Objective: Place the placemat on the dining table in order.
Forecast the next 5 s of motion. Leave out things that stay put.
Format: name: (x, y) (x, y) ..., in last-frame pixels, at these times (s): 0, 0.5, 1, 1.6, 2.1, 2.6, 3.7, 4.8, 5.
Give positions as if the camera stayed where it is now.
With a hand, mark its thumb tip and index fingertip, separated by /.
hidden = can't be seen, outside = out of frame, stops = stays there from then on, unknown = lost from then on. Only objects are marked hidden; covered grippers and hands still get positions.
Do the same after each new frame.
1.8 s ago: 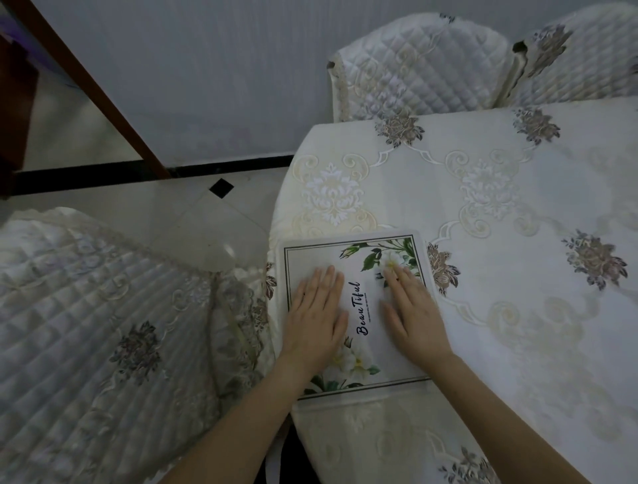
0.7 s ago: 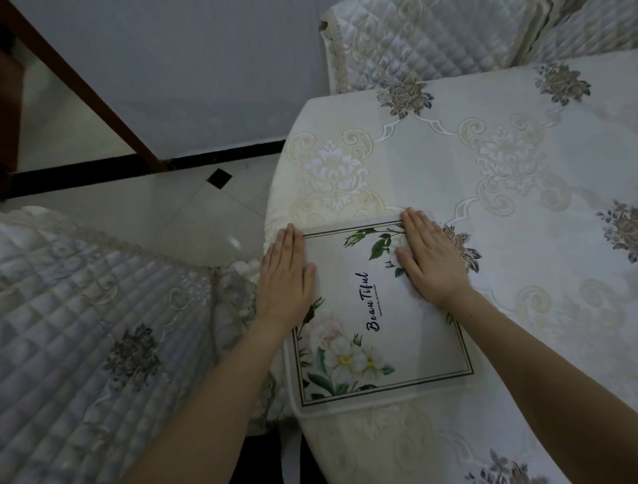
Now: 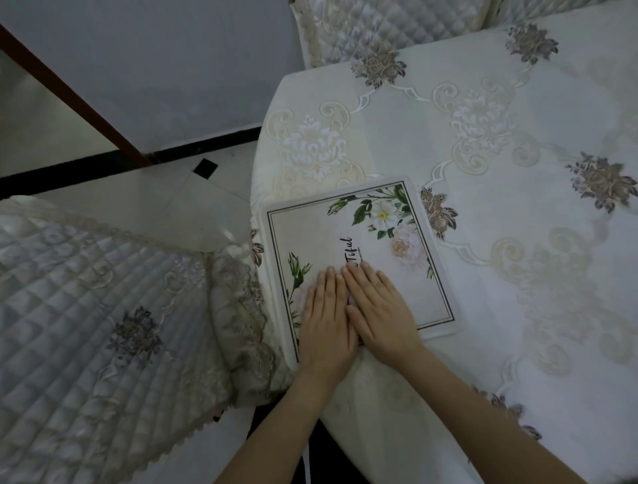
left hand: (350, 307)/(335, 274) (319, 320)/(303, 283) (319, 321)/(302, 286) (311, 378)/(322, 323) outside outside unknown
right hand: (349, 300)/(347, 270) (402, 290)/(405, 254) (401, 291)/(405, 255) (390, 405)/(412, 346) outside outside unknown

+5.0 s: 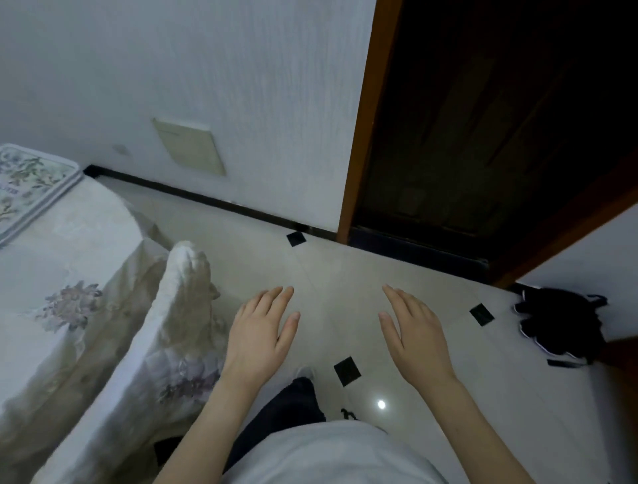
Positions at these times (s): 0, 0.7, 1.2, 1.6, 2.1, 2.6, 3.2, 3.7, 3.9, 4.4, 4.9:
wildflower placemat with BEAUTIFUL lettering: (20, 188) (20, 188) (20, 188) (20, 188) (20, 188) (20, 188) (20, 188) outside outside outside outside
left hand: (294, 311)/(289, 291) (276, 160)/(267, 161) (237, 124)/(224, 128) (167, 114)/(157, 122) (89, 95)/(80, 107) (24, 93)/(14, 111) outside (23, 189)/(12, 208) (25, 187)/(12, 203) (24, 174)/outside (21, 159)/outside
right hand: (386, 313)/(387, 288) (332, 147)/(329, 142) (275, 101)/(268, 106) (201, 92)/(197, 98) (114, 69)/(109, 75) (26, 69)/(15, 80) outside outside outside outside outside

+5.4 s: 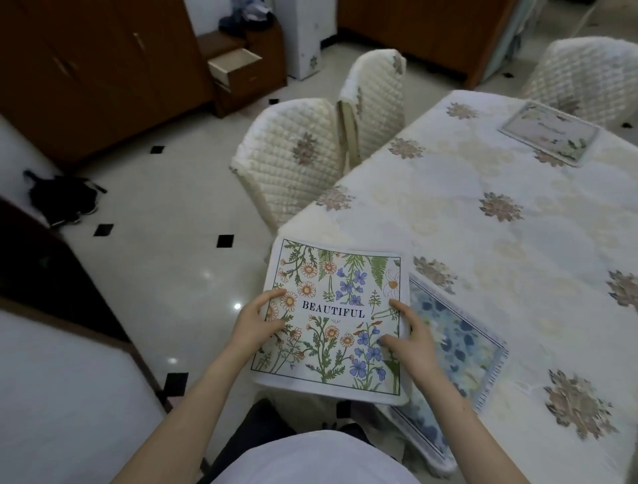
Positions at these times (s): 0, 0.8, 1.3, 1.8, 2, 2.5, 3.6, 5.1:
wildflower placemat with BEAUTIFUL lettering: (334, 314) (158, 231) (142, 146) (155, 92) (166, 75) (229, 60) (359, 24) (458, 124)
left hand: (284, 324)/(286, 291) (111, 250)/(107, 225) (106, 161)/(97, 138) (125, 99)/(123, 80) (137, 77)/(139, 60) (207, 57)/(213, 44) (353, 13)/(366, 6) (466, 108)/(481, 112)
right hand: (380, 339)/(388, 302) (199, 232)/(204, 203) (178, 145)/(180, 122) (181, 96)/(189, 79) (187, 81)/(199, 66) (240, 68)/(256, 57) (349, 32)/(366, 27) (440, 123)/(455, 133)

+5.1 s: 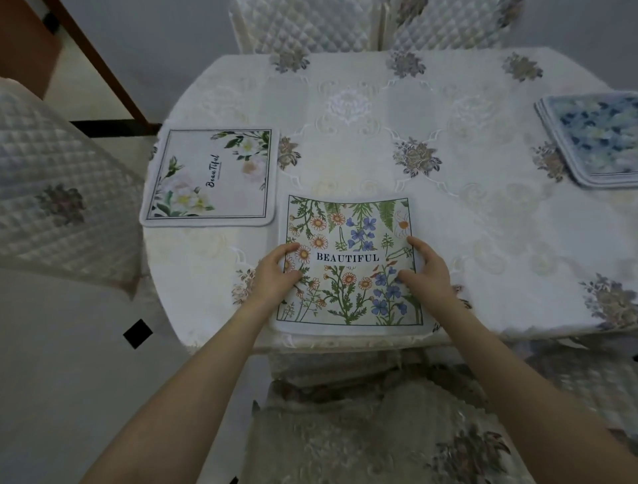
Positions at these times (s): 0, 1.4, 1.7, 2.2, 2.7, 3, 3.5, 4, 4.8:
left hand: (301, 273)/(300, 245) (323, 226)/(314, 201) (307, 232)/(298, 208) (339, 289)/(332, 256) (306, 294)/(297, 264) (309, 290)/(301, 261) (324, 449)/(319, 397) outside outside
right hand: (400, 274)/(407, 238) (353, 223)/(362, 201) (378, 228)/(388, 205) (331, 277)/(338, 253) (375, 290)/(386, 261) (381, 283)/(384, 260) (400, 454)/(401, 392) outside unknown

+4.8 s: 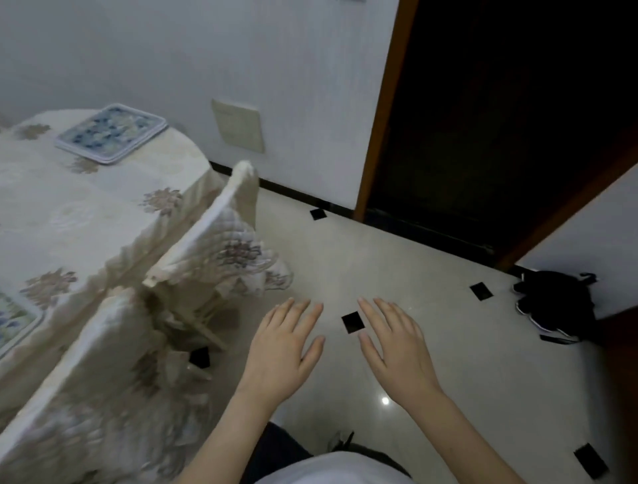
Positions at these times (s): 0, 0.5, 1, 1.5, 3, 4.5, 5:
left hand: (320, 335)/(316, 308) (331, 229)/(328, 217) (305, 139)/(301, 135) (298, 91)/(289, 91) (148, 48)/(139, 57) (133, 124)/(125, 134) (126, 114)/(118, 123)
right hand: (365, 331)/(364, 298) (375, 228)/(374, 211) (340, 136)/(339, 131) (322, 80)/(316, 79) (152, 40)/(141, 45) (95, 112)/(87, 120) (92, 103)/(78, 111)

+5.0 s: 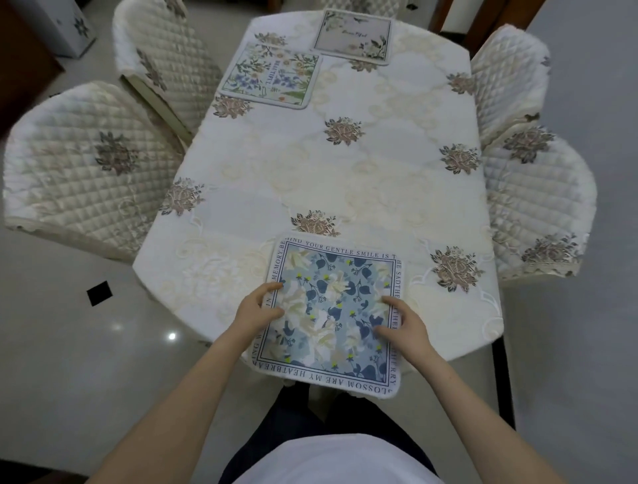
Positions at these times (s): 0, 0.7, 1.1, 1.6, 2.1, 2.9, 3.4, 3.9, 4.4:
blue floral placemat with text border: (331, 312) (336, 294) (309, 265) (240, 206) (221, 202) (226, 208) stops
left hand: (283, 311)/(284, 285) (277, 305)/(280, 269) (249, 280)/(249, 245) (189, 202)/(196, 177) (176, 201)/(183, 180) (195, 211)/(196, 198) (225, 173)/(228, 153) (212, 174)/(211, 156) (200, 187)/(200, 169)
right hand: (378, 329)/(382, 299) (388, 304)/(387, 267) (358, 269)/(357, 231) (276, 211)/(286, 182) (251, 204)/(261, 181) (256, 217)/(268, 201) (214, 162)/(229, 151) (250, 178)/(263, 164) (241, 183)/(259, 171)

